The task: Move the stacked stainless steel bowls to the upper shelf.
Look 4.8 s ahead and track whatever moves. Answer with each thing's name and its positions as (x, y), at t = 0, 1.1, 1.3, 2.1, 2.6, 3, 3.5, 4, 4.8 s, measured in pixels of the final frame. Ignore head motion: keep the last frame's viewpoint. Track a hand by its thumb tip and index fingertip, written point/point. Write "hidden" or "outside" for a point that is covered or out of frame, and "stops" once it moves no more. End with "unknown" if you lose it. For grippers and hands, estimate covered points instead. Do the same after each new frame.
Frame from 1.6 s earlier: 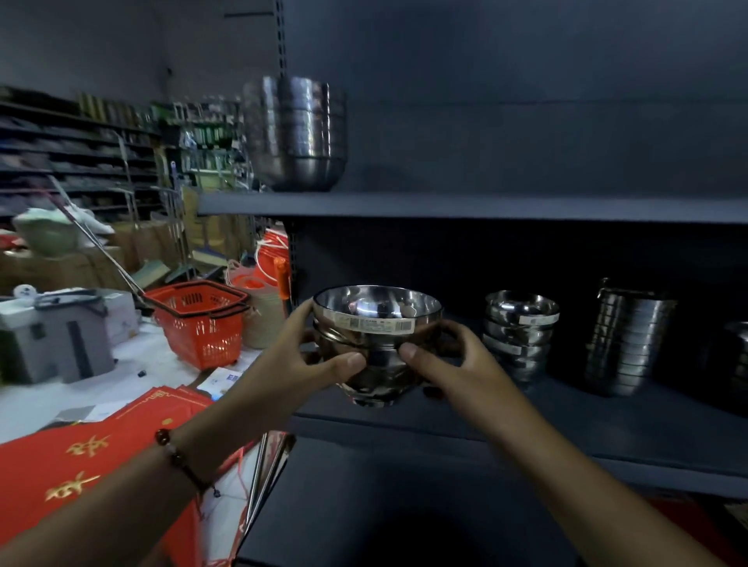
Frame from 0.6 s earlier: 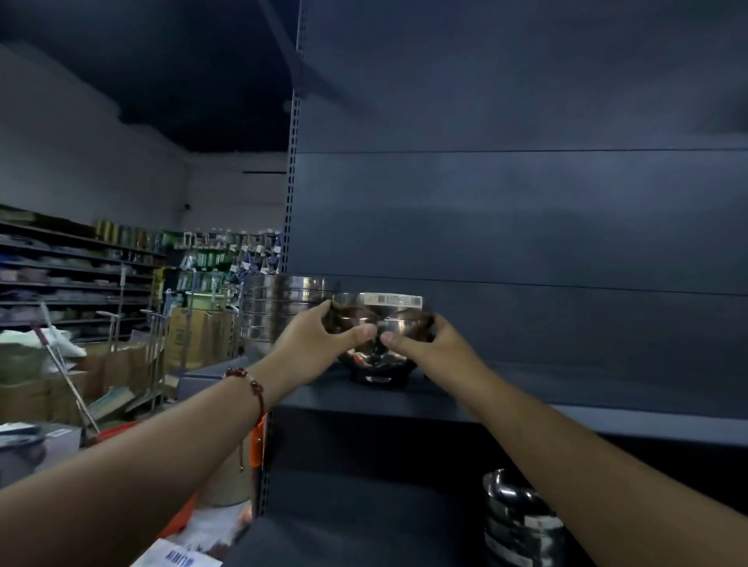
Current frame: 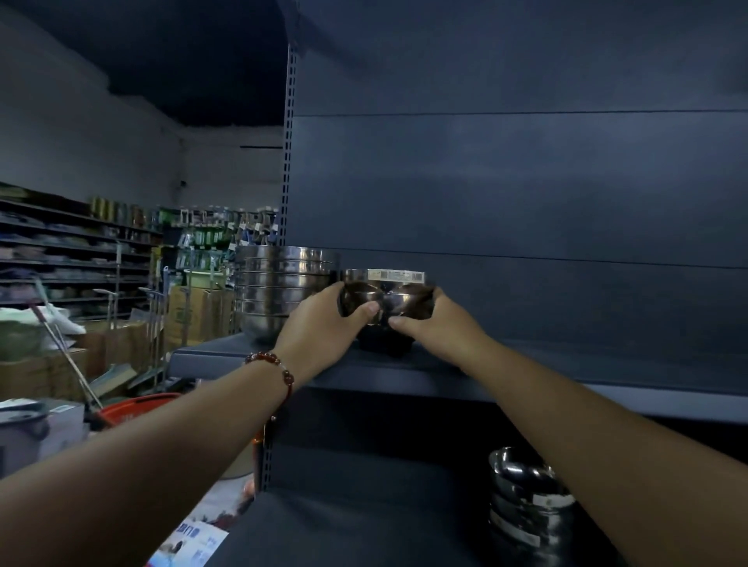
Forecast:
stack of four labelled steel bowls: (532, 509) (532, 509) (532, 509) (530, 504) (529, 510) (532, 536) outside (575, 502) (505, 291)
left hand: (375, 301)/(355, 291) outside/(472, 544) outside/(498, 561) (543, 560)/(505, 496) outside/(505, 498) outside/(505, 518) outside outside/(539, 469) (526, 307)/(494, 291)
right hand: (387, 320)/(415, 297) outside outside (549, 551)/(552, 518) (553, 564)/(552, 532) outside/(561, 564) outside outside/(654, 544) (537, 293)/(535, 301)

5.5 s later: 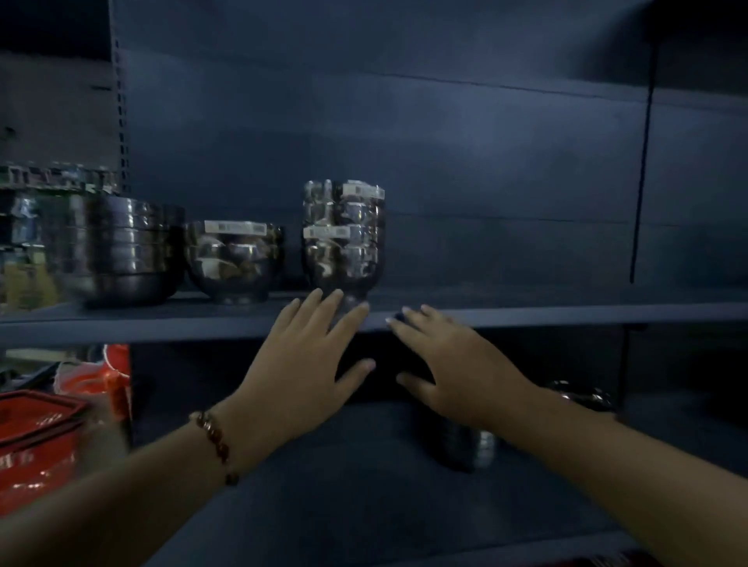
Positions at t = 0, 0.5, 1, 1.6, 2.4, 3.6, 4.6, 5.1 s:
tall stack of steel bowls: (470, 444) (470, 444) (470, 444) (475, 406) (473, 448) (474, 203) (417, 240) (417, 240)
left hand: (371, 359)/(358, 302) (449, 507)/(437, 446) (472, 474)/(450, 431) (482, 447)/(443, 398) (482, 510)/(451, 440) (498, 247)/(461, 207) (455, 296)/(432, 251) (549, 485)/(534, 421)
right hand: (396, 375)/(387, 309) (487, 522)/(488, 454) (491, 470)/(504, 445) (492, 446)/(490, 427) (486, 492)/(495, 459) (505, 224)/(507, 225) (485, 309)/(483, 254) (590, 501)/(584, 429)

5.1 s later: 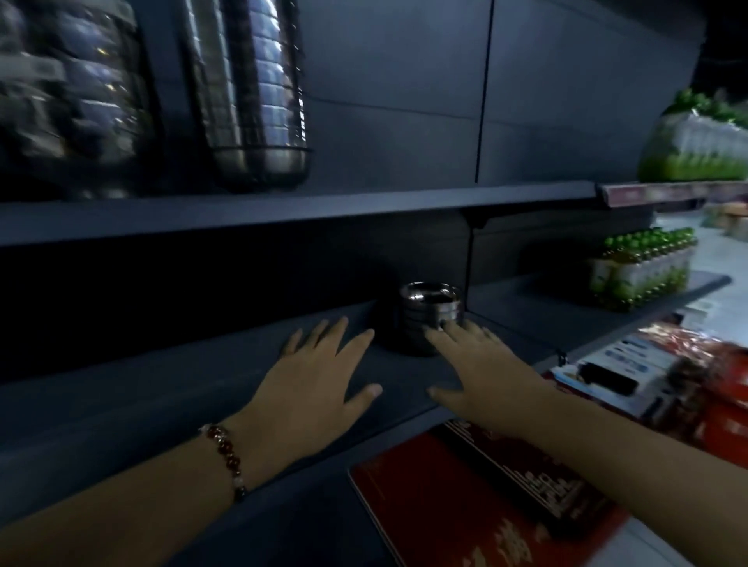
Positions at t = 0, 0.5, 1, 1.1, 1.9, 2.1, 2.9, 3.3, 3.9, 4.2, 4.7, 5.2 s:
short stack of plain steel bowls: (428, 316) (428, 316) (431, 311) (430, 312) (438, 328) (449, 329) (434, 109) (388, 134) (389, 141) stops
left hand: (382, 380)/(371, 319) (430, 372)/(417, 336) (424, 334)/(394, 303) (425, 336)/(397, 302) (445, 356)/(420, 310) (458, 364)/(429, 308) (460, 99)/(406, 63) (401, 130)/(376, 120) (244, 216)/(229, 149) outside outside outside
right hand: (423, 385)/(420, 318) (460, 383)/(466, 333) (447, 335)/(471, 309) (449, 333)/(461, 309) (451, 359)/(448, 334) (465, 367)/(463, 337) (459, 115)/(465, 99) (401, 128)/(408, 124) (316, 187)/(307, 109) outside outside outside

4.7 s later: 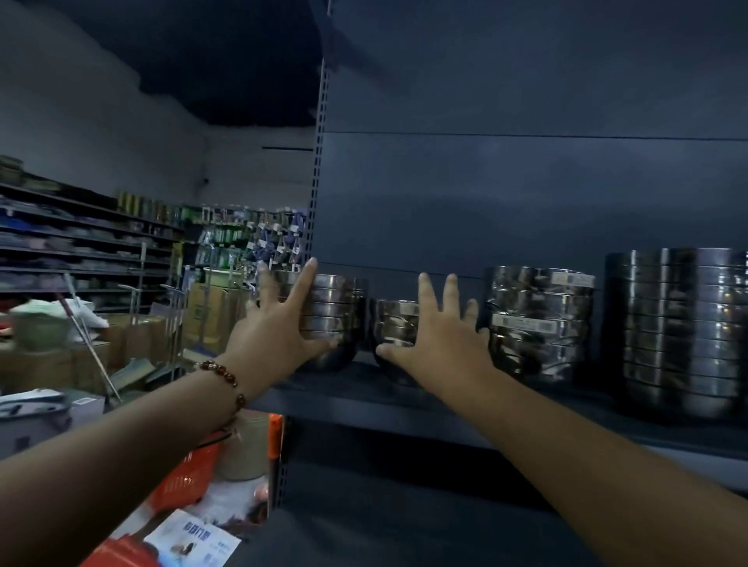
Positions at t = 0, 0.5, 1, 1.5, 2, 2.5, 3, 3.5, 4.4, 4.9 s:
stack of large wide steel bowls: (318, 320) (332, 319) (341, 316) (326, 317) stops
stack of four labelled steel bowls: (541, 324) (541, 324) (541, 324) (541, 324) (528, 330) (506, 323) stops
tall stack of steel bowls: (678, 333) (678, 333) (678, 333) (678, 333) (678, 333) (678, 333) (678, 333) (654, 331) (590, 319) (590, 319)
left hand: (339, 342)/(315, 258) (350, 338)/(328, 258) (352, 341)/(335, 265) (385, 333)/(382, 267) (434, 342)/(443, 288) (434, 343)/(443, 290) (487, 339)/(486, 274) (526, 331)/(526, 268) (566, 334)/(571, 268) (605, 353)/(605, 276)
right hand: (377, 343)/(425, 269) (387, 328)/(429, 282) (390, 326)/(434, 280) (392, 314)/(424, 238) (492, 349)/(558, 261) (475, 340)/(521, 268) (549, 308)/(577, 232) (630, 349)/(741, 278) (626, 340)/(657, 275) outside

